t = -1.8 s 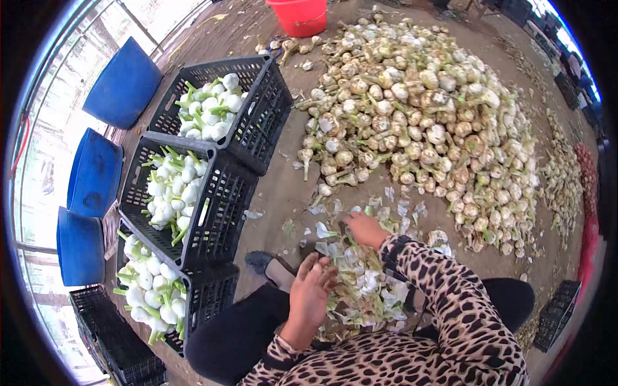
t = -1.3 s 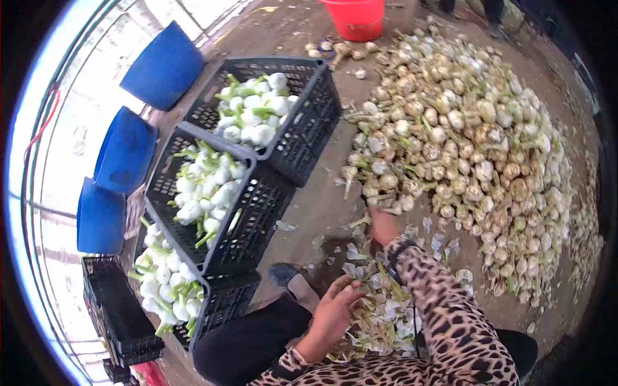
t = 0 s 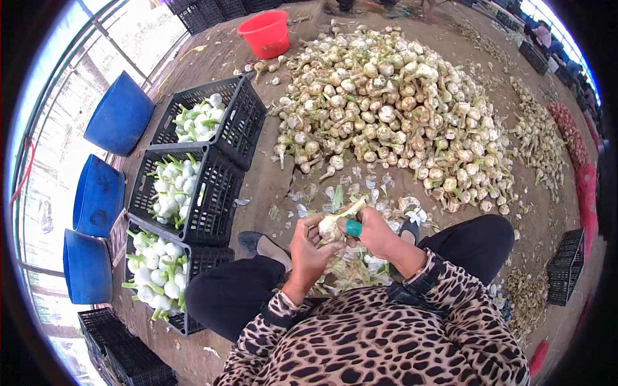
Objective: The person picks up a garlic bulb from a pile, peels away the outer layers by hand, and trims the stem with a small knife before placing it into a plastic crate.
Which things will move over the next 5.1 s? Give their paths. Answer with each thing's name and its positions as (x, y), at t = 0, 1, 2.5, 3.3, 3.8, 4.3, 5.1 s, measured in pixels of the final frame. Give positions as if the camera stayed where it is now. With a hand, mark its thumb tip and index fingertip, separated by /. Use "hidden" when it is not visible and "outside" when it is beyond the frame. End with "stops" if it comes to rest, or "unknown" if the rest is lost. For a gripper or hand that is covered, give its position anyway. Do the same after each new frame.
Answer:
garlic bulb with stem: (331, 228) (320, 221) (331, 223) (321, 220) (311, 220) (322, 219) (324, 219)
small knife: (343, 234) (339, 227) (371, 181) (340, 216) (333, 223) (337, 218) (338, 215)
left hand: (342, 242)/(322, 217) (334, 231)/(315, 209) (325, 232)/(320, 210) (323, 226)/(316, 210) (318, 226)/(302, 210) (318, 222)/(319, 208) (322, 228)/(316, 209)
right hand: (338, 222)/(336, 223) (335, 219)/(334, 216) (367, 192)/(369, 183) (348, 216)/(347, 197) (340, 214)/(337, 212) (337, 223)/(337, 207) (340, 216)/(338, 204)

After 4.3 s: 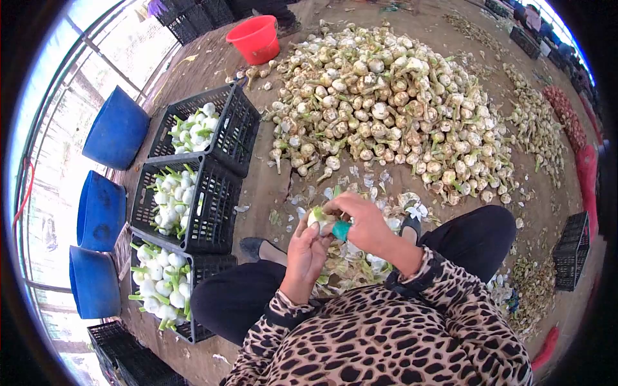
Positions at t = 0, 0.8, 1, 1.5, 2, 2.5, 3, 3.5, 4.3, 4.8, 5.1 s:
garlic bulb with stem: (332, 163) (332, 163) (332, 163) (332, 163) (332, 163) (332, 163) (332, 163) (327, 158) (312, 211) (315, 227) (317, 230)
small knife: (331, 220) (332, 218) (346, 199) (333, 216) (326, 220) (331, 230) (334, 235) (334, 231) (332, 219) (336, 232) (335, 234)
left hand: (314, 226)/(314, 211) (317, 231)/(311, 213) (321, 236)/(314, 213) (315, 227)/(311, 210) (322, 234)/(315, 214) (326, 239)/(315, 213) (234, 218)/(240, 212) (288, 209)/(288, 205) (324, 225)/(302, 201) (319, 237)/(307, 212) (299, 223)/(319, 215)
right hand: (332, 225)/(330, 209) (334, 218)/(331, 206) (345, 200)/(345, 196) (340, 223)/(335, 214) (339, 224)/(337, 215) (333, 230)/(323, 213) (339, 239)/(336, 235) (335, 165)/(330, 153) (322, 209)/(325, 210) (330, 223)/(333, 219) (330, 223)/(330, 224)

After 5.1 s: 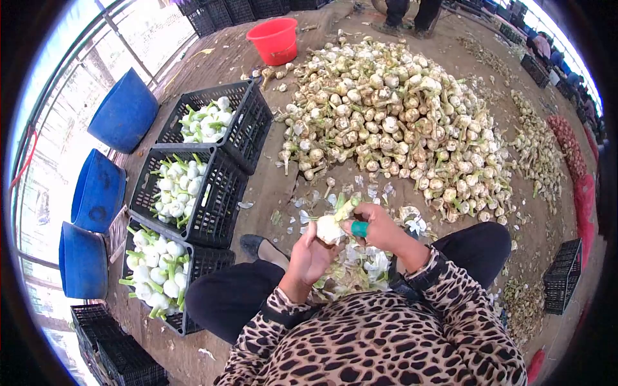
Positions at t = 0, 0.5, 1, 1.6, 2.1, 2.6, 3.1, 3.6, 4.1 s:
small knife: (347, 234) (345, 229) (347, 223) (350, 214) (343, 215) (337, 216) (357, 202) (338, 222) (355, 207)
left hand: (312, 222)/(331, 216) (328, 223)/(321, 208) (327, 223)/(341, 212) (323, 224)/(328, 206) (318, 233)/(329, 215) (316, 221)/(319, 211) (323, 228)/(325, 216) (324, 224)/(324, 215) (343, 244)/(327, 214)
right hand: (343, 224)/(342, 225) (342, 216)/(344, 221) (361, 218)/(358, 216) (348, 224)/(346, 200) (352, 203)/(351, 196) (347, 225)/(339, 212) (364, 212)/(363, 205) (348, 228)/(344, 219) (373, 218)/(367, 207)

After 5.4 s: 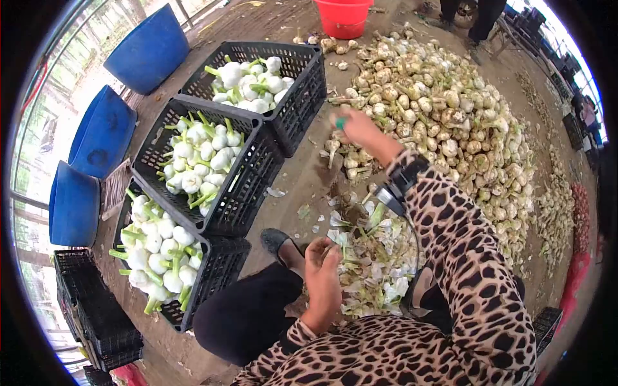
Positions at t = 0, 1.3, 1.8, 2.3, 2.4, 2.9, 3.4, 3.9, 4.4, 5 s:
garlic bulb with thick green stem: (336, 118) (364, 200) (374, 266) (385, 292) (387, 299) (414, 292) (427, 269) (434, 295) (424, 279) (441, 300)
left hand: (334, 252)/(326, 240) (350, 241)/(335, 234) (391, 294)/(371, 254) (401, 311)/(379, 269) (404, 319)/(383, 277) (408, 303)/(407, 266) (436, 269)/(425, 243) (432, 294)/(443, 279) (424, 291)/(433, 281) (447, 341)/(447, 291)
right hand: (332, 122)/(333, 127) (370, 203)/(380, 183) (391, 258)/(399, 236) (392, 293)/(394, 265) (399, 306)/(398, 278) (440, 300)/(450, 263) (449, 293)/(455, 266) (449, 292)/(444, 275) (441, 290)/(440, 280) (461, 293)/(473, 263)

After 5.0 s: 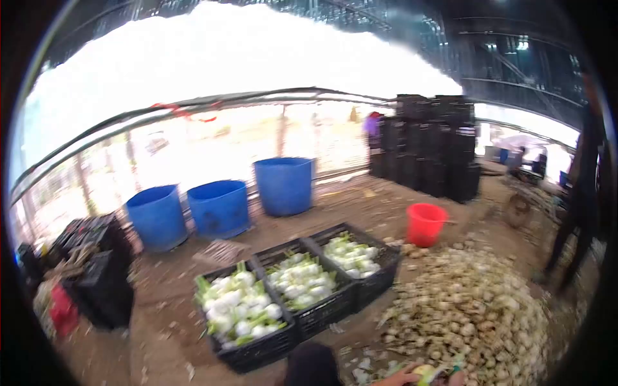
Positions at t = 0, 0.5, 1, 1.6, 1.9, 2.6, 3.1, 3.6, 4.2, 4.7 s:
garlic bulb with thick green stem: (424, 374) (425, 376) (413, 363) (410, 366) (415, 373) (408, 366) (405, 373) (400, 370) (404, 377) (403, 379)
small knife: hidden hidden hidden (423, 366) (430, 365) (422, 365) (418, 366) (409, 373) hidden hidden
left hand: (423, 378)/(427, 360) (424, 375)/(425, 367) (408, 358)/(417, 359) (406, 365)/(413, 361) (410, 376)/(417, 366) (405, 363)/(409, 362) (405, 383)/(411, 367) (398, 380)/(400, 363) outside/(408, 370) (396, 382)/(401, 363)
right hand: (439, 381)/(451, 369) (445, 375)/(446, 373) outside/(414, 380) (424, 374)/(426, 365) (432, 372)/(434, 365) (422, 369)/(424, 363) (421, 373)/(424, 367) (414, 377)/(418, 366) (424, 372)/(427, 365) (412, 378)/(419, 368)

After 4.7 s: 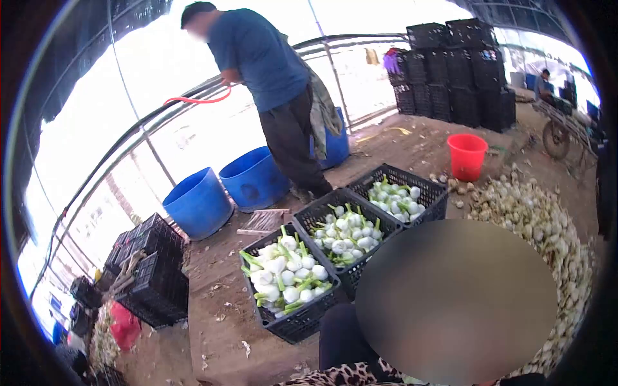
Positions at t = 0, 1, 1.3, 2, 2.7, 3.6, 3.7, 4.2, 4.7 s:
garlic bulb with thick green stem: (454, 340) (452, 344) (446, 336) (441, 324) (443, 329) hidden hidden hidden hidden
small knife: hidden (464, 340) (458, 350) (452, 344) hidden (463, 315) (467, 318) (465, 327) (457, 327)
left hand: (448, 343)/(453, 320) (449, 356)/(463, 326) (443, 345)/(451, 321) (443, 317)/(446, 316) (429, 313)/(427, 312) (425, 319)/(428, 318) (429, 321)/(432, 321) stops
right hand: (464, 340)/(471, 328) (464, 339)/(467, 336) (456, 352)/(458, 347) (452, 348)/(453, 345) (453, 328)/(450, 334) (465, 308)/(462, 309) (471, 311)/(467, 313) (470, 322)/(467, 323) (456, 326)/(454, 332)

